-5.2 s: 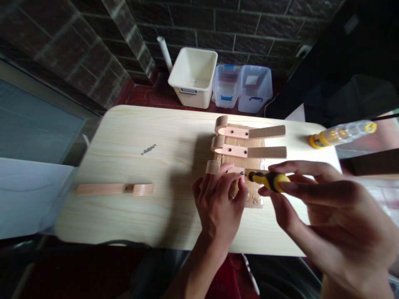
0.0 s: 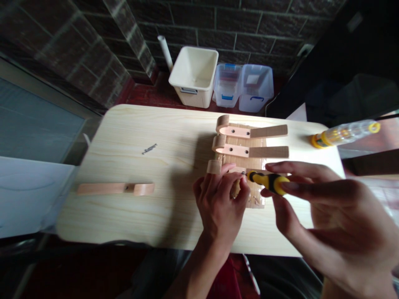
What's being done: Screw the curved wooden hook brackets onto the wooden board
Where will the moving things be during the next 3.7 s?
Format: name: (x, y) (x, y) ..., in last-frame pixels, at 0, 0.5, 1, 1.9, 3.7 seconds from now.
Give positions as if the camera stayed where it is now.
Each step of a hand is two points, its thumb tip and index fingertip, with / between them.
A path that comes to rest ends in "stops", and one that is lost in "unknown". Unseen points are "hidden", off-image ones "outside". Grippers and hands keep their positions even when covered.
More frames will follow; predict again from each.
yellow and black screwdriver: hidden hidden hidden (271, 178) (292, 195)
left hand: (240, 179)/(243, 178) (240, 179)/(243, 179) (240, 179)/(242, 176) (240, 182)/(242, 177) (241, 169)/(232, 161)

